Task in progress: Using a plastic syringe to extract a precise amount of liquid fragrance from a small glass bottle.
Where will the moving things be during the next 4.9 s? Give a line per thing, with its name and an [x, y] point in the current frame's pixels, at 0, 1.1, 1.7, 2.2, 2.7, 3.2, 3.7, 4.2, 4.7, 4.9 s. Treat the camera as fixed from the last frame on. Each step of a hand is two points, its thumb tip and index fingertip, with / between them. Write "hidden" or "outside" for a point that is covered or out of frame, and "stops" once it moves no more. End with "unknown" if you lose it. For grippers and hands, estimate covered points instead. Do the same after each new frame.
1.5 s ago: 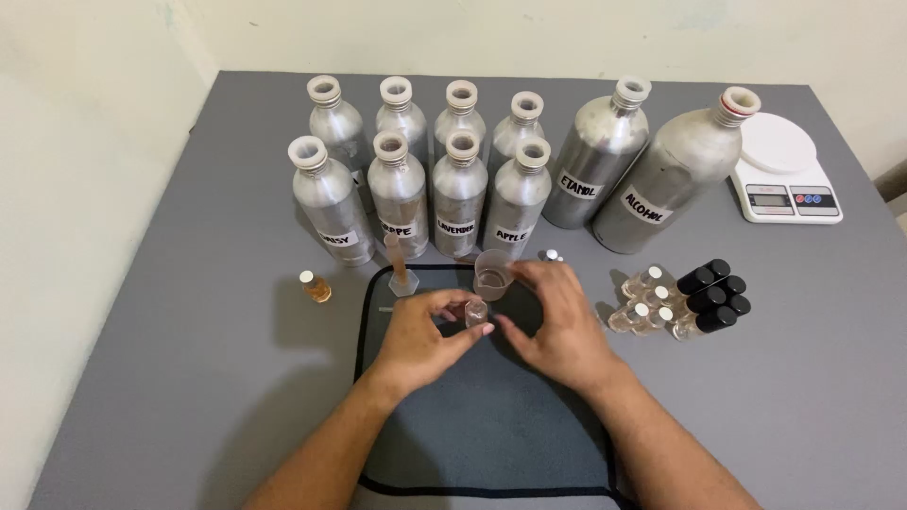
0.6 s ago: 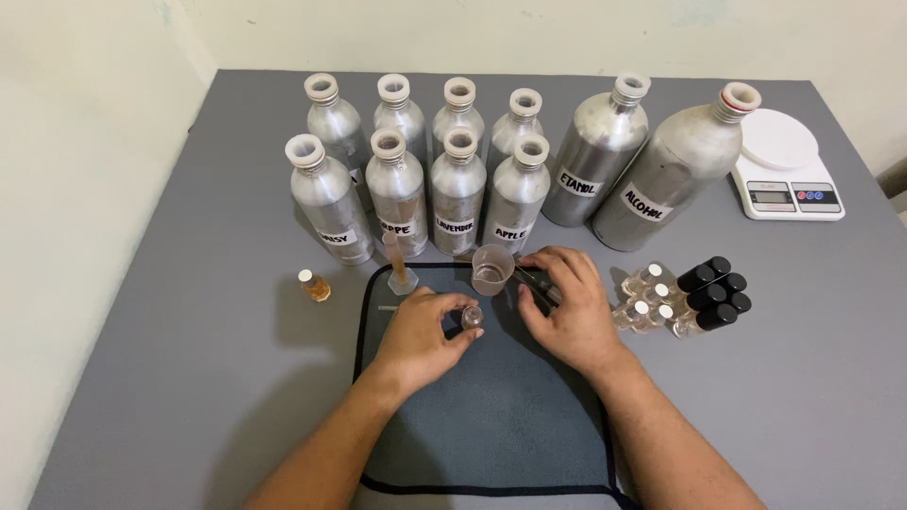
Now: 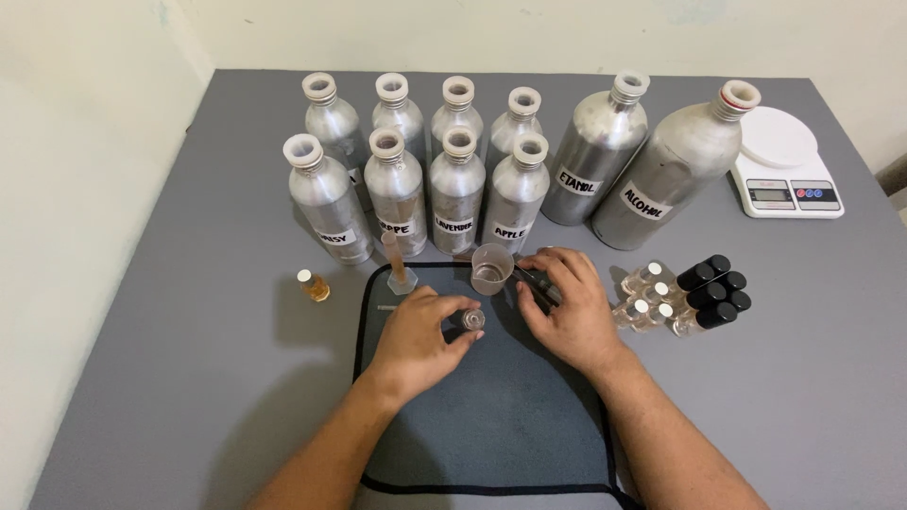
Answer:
small clear glass bottle: [473, 320] [470, 318] [470, 318] [470, 318] [468, 312] [476, 305] stops
plastic graduated cylinder: [397, 265] [395, 260] [479, 272] [535, 275] stops
left hand: [474, 335]/[474, 309] [404, 248]/[387, 231] [483, 274]/[483, 247] [462, 305]/[467, 262] [469, 328]/[462, 306] [487, 325]/[475, 295] [489, 318]/[482, 278] stops
right hand: [522, 282]/[524, 266] [515, 284]/[515, 269] [510, 301]/[516, 274] [528, 290]/[534, 269] [533, 283]/[536, 243] [528, 286]/[529, 260] [526, 287]/[506, 272] [532, 283]/[504, 275] stops

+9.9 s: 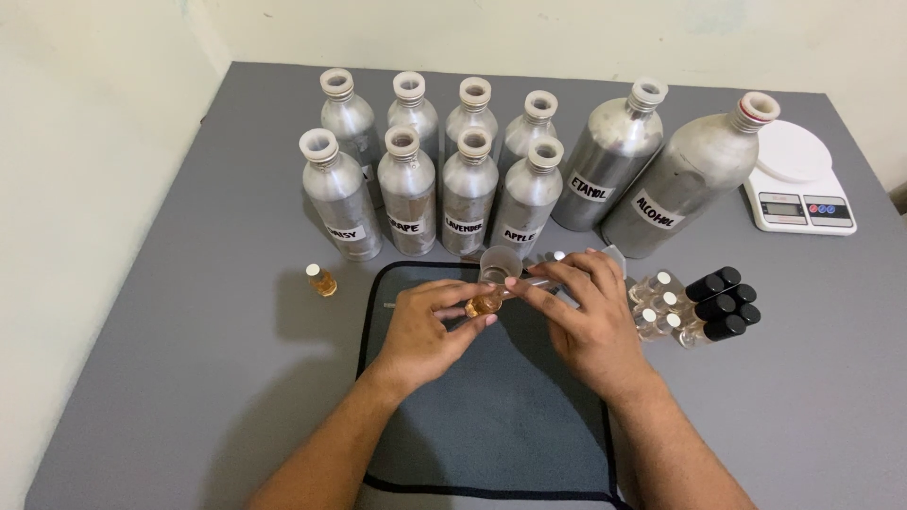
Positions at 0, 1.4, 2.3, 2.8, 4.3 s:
plastic graduated cylinder: [553, 279] [556, 283] [548, 272] [560, 282] [404, 260]
left hand: [492, 319]/[493, 285] [493, 322]/[492, 288] [490, 330]/[487, 295] [477, 333]/[478, 295] [421, 281]/[402, 248]
right hand: [543, 294]/[515, 287] [546, 300]/[513, 293] [538, 291]/[522, 281] [552, 290]/[562, 263] [569, 269]/[584, 237]

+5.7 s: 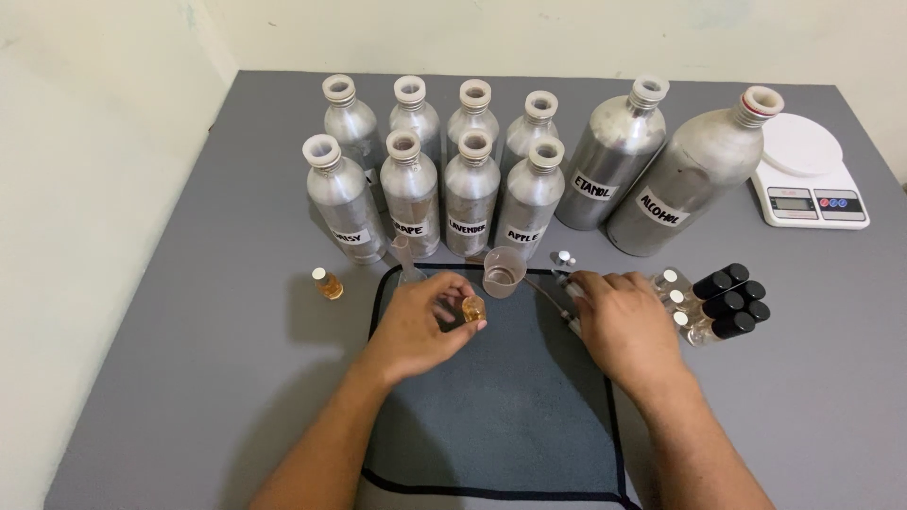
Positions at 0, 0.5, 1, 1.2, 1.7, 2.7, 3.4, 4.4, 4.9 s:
small clear glass bottle: [473, 310] [478, 290] [492, 296] [495, 300] [494, 301] [492, 300] [498, 310] stops
clear plastic syringe: [571, 288] [606, 258] [666, 158] [626, 169] [559, 198] [510, 233] [509, 253] [522, 239] [530, 235]
left hand: [479, 328]/[473, 299] [488, 309]/[477, 271] [499, 322]/[486, 284] [502, 327]/[490, 286] [502, 328]/[489, 288] [496, 325]/[487, 281] [500, 334]/[494, 291] stops
right hand: [578, 303]/[576, 281] [603, 271]/[613, 233] [670, 149]/[690, 96] [631, 175]/[637, 126] [572, 200]/[552, 161] [530, 207]/[486, 203] [525, 230]/[492, 232] [535, 194]/[513, 214] [551, 188]/[522, 201]

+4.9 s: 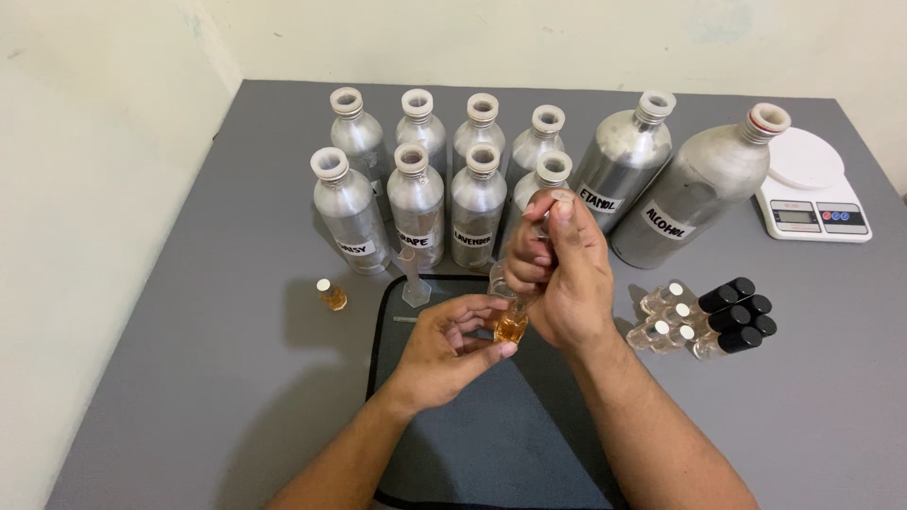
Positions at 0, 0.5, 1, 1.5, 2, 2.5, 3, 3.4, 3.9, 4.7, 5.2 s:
right hand: [562, 203]/[533, 216] [572, 200]/[543, 209] [576, 201]/[540, 204] [560, 206]/[526, 200] [579, 200]/[543, 201] [594, 196]/[556, 197] [597, 196]/[558, 195] [557, 208]/[529, 187] [582, 203]/[546, 209] [597, 202]/[560, 206] [607, 197]/[568, 203]

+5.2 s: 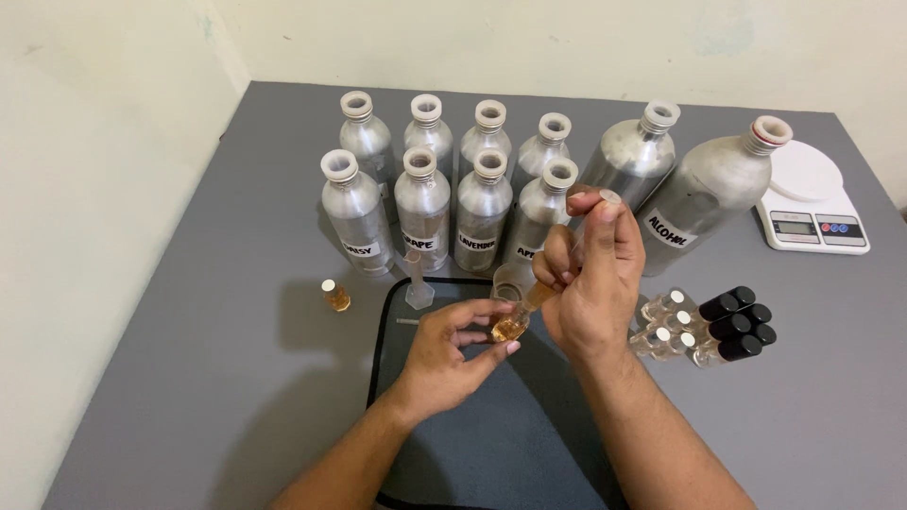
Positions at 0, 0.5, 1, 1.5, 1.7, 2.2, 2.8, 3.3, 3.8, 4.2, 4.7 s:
clear plastic syringe: [565, 255] [566, 251] [542, 240] [594, 249] [602, 251] [611, 254] [623, 256] stops
right hand: [615, 204]/[577, 209] [606, 205]/[576, 188] [551, 213]/[537, 177] [684, 200]/[597, 271] [685, 202]/[604, 272] [689, 206]/[619, 264] [705, 213]/[641, 264] [698, 217]/[645, 267] [695, 223]/[646, 266] [691, 227]/[648, 267] [687, 227]/[650, 268]

